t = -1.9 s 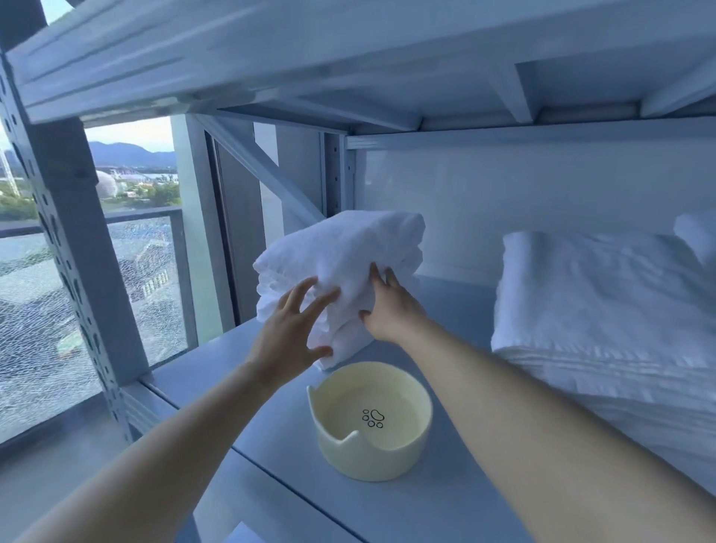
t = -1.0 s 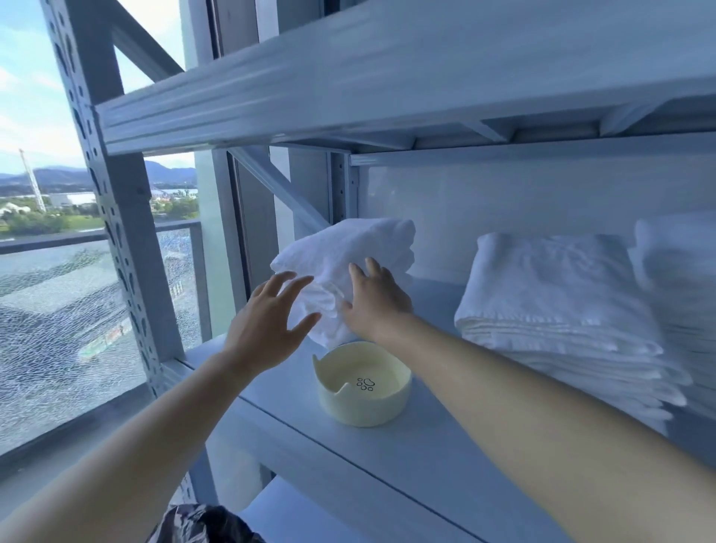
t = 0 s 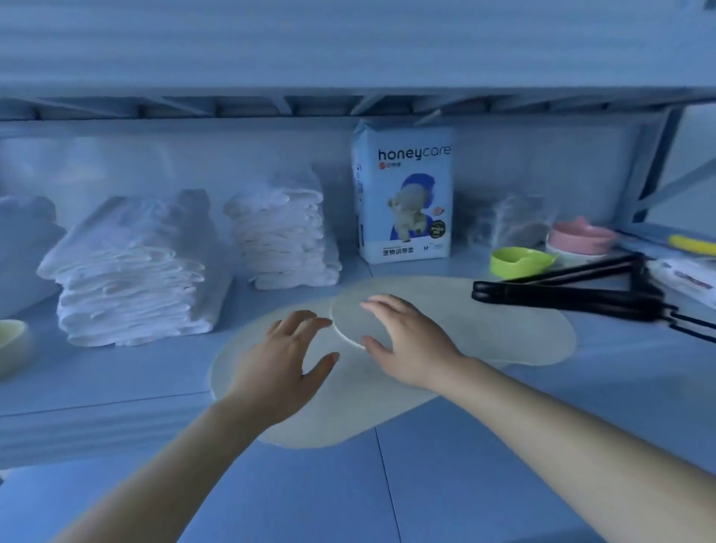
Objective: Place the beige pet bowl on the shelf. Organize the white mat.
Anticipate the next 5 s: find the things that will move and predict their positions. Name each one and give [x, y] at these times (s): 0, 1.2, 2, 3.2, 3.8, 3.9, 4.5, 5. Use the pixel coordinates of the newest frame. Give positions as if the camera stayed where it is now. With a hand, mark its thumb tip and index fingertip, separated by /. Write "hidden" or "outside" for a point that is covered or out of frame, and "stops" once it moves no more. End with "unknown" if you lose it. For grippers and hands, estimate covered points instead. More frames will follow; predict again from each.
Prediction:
white oval mat: [453, 321] [453, 321] [453, 321] [441, 328] [434, 337] [432, 340] [441, 342] [444, 336]
left hand: [337, 350]/[333, 316] [402, 282]/[403, 277] [296, 307]/[291, 303] [353, 291]/[348, 280] [334, 311]/[325, 303] [334, 312]/[323, 295] [427, 277]/[430, 274] [428, 282]/[427, 280]
right hand: [362, 332]/[360, 295] [456, 266]/[450, 251] [350, 298]/[338, 287] [388, 283]/[389, 267] [389, 276]/[372, 276] [385, 279]/[367, 272] [474, 280]/[463, 274] [473, 288]/[471, 282]

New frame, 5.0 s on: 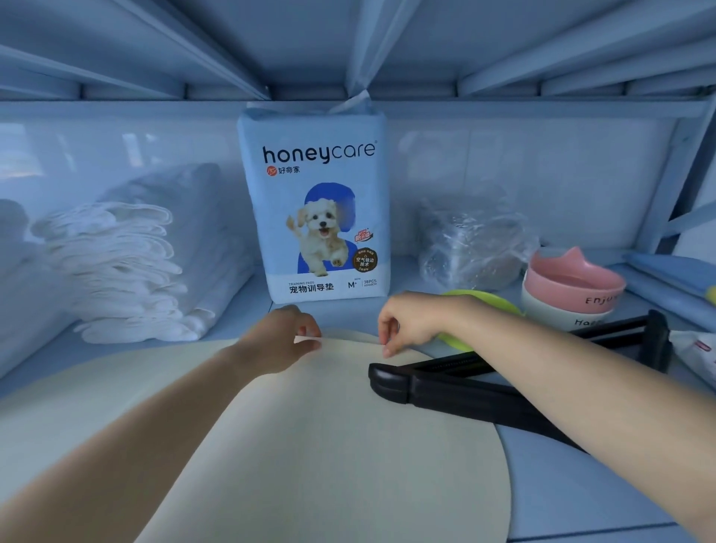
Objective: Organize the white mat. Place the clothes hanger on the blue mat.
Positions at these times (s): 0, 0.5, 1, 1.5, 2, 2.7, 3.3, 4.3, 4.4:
white oval mat: [319, 437] [309, 425] [293, 423] [289, 428] [290, 425] [294, 397] stops
left hand: [320, 341]/[318, 339] [287, 323]/[286, 322] [280, 335]/[285, 328] [274, 341]/[282, 328] [292, 351]/[286, 325] [304, 353]/[311, 341] [573, 427]/[574, 388] outside outside
right hand: [381, 355]/[382, 345] [360, 323]/[359, 322] [371, 338]/[369, 328] [370, 330]/[366, 328] [318, 329]/[315, 325] [337, 385]/[339, 366] [635, 470]/[623, 433] outside outside

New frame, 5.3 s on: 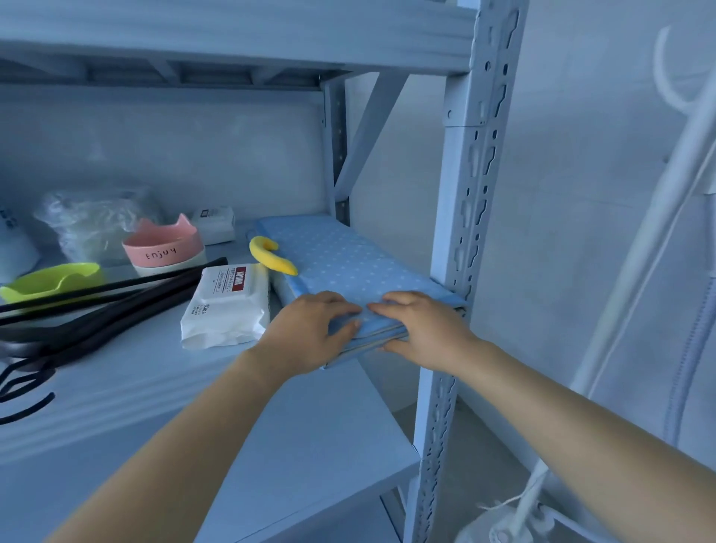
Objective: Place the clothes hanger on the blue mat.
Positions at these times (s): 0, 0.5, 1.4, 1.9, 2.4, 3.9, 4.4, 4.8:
black clothes hangers: [95, 317] [95, 317] [95, 317] [94, 326] [87, 334] [95, 289] [244, 251] [273, 249]
left hand: [356, 320]/[359, 308] [347, 315]/[342, 298] [161, 298]/[166, 281] [36, 302]/[73, 294] outside/[36, 326] [22, 322]/[38, 289] [216, 269]/[223, 248] [288, 264]/[283, 249]
right hand: [376, 343]/[367, 300] [380, 317]/[373, 295] [199, 285]/[191, 266] [111, 304]/[101, 284] [81, 348]/[70, 325] [108, 300]/[79, 283] [283, 258]/[262, 241] [344, 222]/[334, 213]

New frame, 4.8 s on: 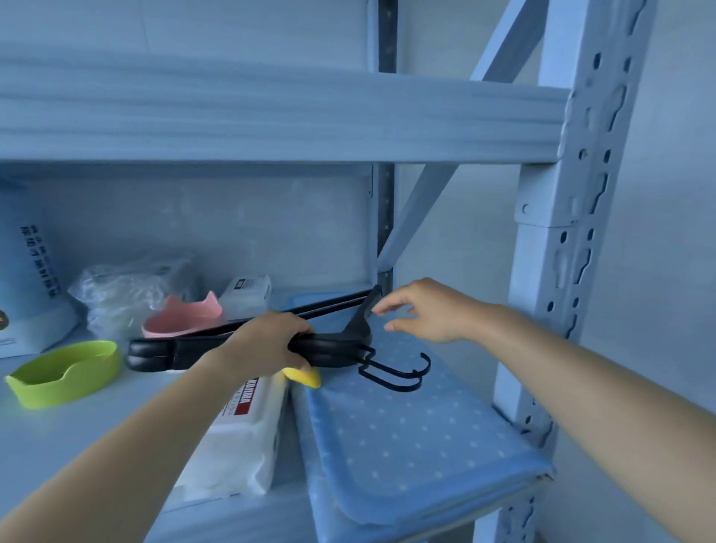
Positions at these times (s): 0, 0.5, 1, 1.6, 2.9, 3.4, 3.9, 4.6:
black clothes hangers: [302, 339] [337, 334] [336, 335] [305, 339] [345, 379] [344, 373] [342, 366] [335, 363]
left hand: [311, 374]/[308, 352] [357, 353]/[351, 335] [323, 352]/[320, 334] [274, 334]/[279, 340] [309, 374]/[331, 360] [274, 322]/[292, 314] [292, 318]/[288, 313] [300, 316]/[300, 298]
right hand: [383, 326]/[372, 312] [412, 350]/[412, 345] [368, 352]/[359, 334] [346, 359]/[342, 349] [381, 353]/[349, 355] [354, 324]/[345, 318] [339, 331]/[338, 304] [342, 326]/[345, 307]

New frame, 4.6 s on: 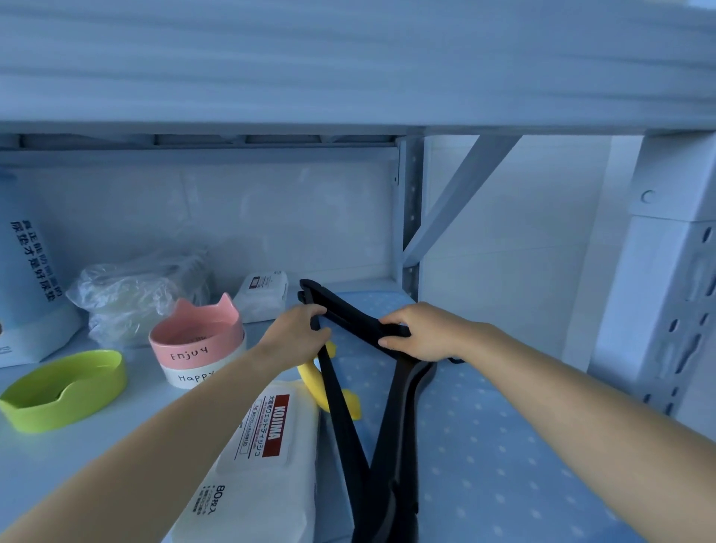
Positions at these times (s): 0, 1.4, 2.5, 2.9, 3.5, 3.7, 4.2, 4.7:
left hand: [328, 326]/[326, 304] [421, 442]/[400, 409] [386, 420]/[382, 399] [399, 417]/[397, 398] [375, 378]/[369, 358] [361, 381]/[353, 357] [364, 384]/[359, 364] [324, 354]/[325, 348]
right hand: [378, 338]/[378, 315] [407, 388]/[377, 361] [394, 382]/[370, 350] [392, 387]/[376, 354] [401, 393]/[388, 349] [403, 388]/[388, 347] [402, 389]/[390, 348] [397, 346]/[375, 318]

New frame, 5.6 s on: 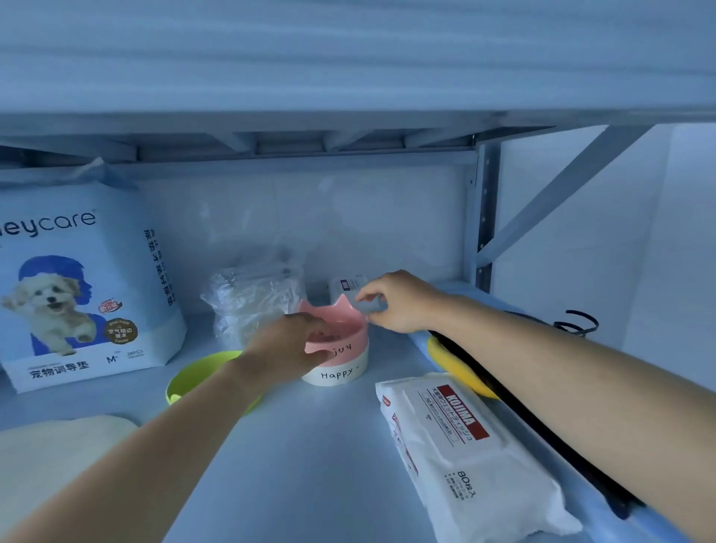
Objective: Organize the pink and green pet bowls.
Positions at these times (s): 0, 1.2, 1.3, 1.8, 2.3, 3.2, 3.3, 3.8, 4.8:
pink cat-ear pet bowl: [333, 330] [329, 333] [328, 333] [326, 335] [329, 334] [329, 332] [325, 336] [320, 353] [329, 358]
white pet bowl marked Happy: [337, 369] [337, 369] [337, 369] [337, 369] [337, 369] [331, 373] [327, 379] [318, 395] [318, 395]
left hand: [328, 352]/[337, 333] [307, 356]/[310, 339] [306, 358]/[310, 339] [312, 374]/[324, 338] [317, 363]/[333, 326] [315, 369]/[321, 349] [310, 374]/[313, 358] [304, 335]/[307, 327] [291, 281]/[298, 268]
right hand: [363, 313]/[352, 298] [336, 320]/[334, 291] [336, 321]/[334, 294] [341, 374]/[341, 353] [342, 359]/[341, 347] [343, 356]/[343, 348] [341, 363]/[341, 355] [324, 324]/[326, 311] [343, 304]/[340, 289]

